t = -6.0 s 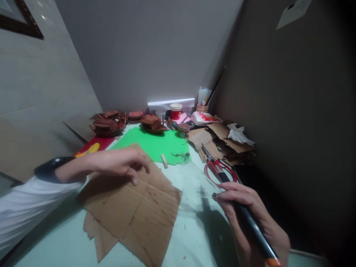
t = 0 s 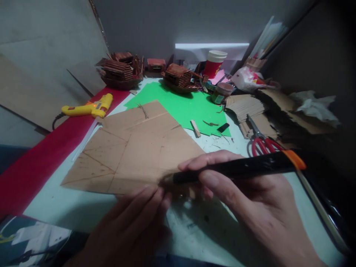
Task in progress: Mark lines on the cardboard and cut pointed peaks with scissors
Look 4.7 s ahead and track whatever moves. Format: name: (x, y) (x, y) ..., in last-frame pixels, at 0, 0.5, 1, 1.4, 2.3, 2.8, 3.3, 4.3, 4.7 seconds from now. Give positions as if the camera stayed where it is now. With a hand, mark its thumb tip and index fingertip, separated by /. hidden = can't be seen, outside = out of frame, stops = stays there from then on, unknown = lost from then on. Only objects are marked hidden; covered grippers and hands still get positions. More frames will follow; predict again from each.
black marker with orange end: (234, 168) (211, 164) (209, 165) (215, 169) (232, 181) (248, 190) (264, 200) (298, 217) (243, 194)
cardboard sheet marked with zigzag lines: (131, 159) (129, 160) (128, 162) (128, 163) (132, 163) (141, 165) (140, 164) (138, 163) (135, 163)
clear plastic triangle ruler: (170, 194) (170, 194) (171, 195) (171, 198) (173, 203) (181, 205) (179, 206) (177, 206) (177, 204)
right hand: (196, 169)/(190, 169) (180, 168)/(175, 168) (176, 169)/(172, 174) (183, 175)/(178, 180) (193, 183)/(193, 193) (208, 188)/(206, 192) (220, 198)/(218, 201) (230, 203)/(230, 199) (198, 190)/(198, 185)

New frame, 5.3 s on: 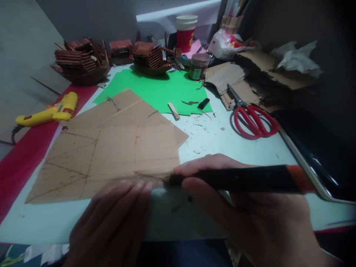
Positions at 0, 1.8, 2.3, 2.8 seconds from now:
black marker with orange end: (239, 179) hidden hidden (264, 162)
cardboard sheet marked with zigzag lines: (108, 161) (109, 165) (108, 165) (99, 170)
clear plastic triangle ruler: (161, 193) (159, 218) (180, 200) (203, 180)
left hand: (137, 217)/(150, 195) (149, 239)/(164, 206) (110, 200)/(119, 181) (79, 210)/(118, 187)

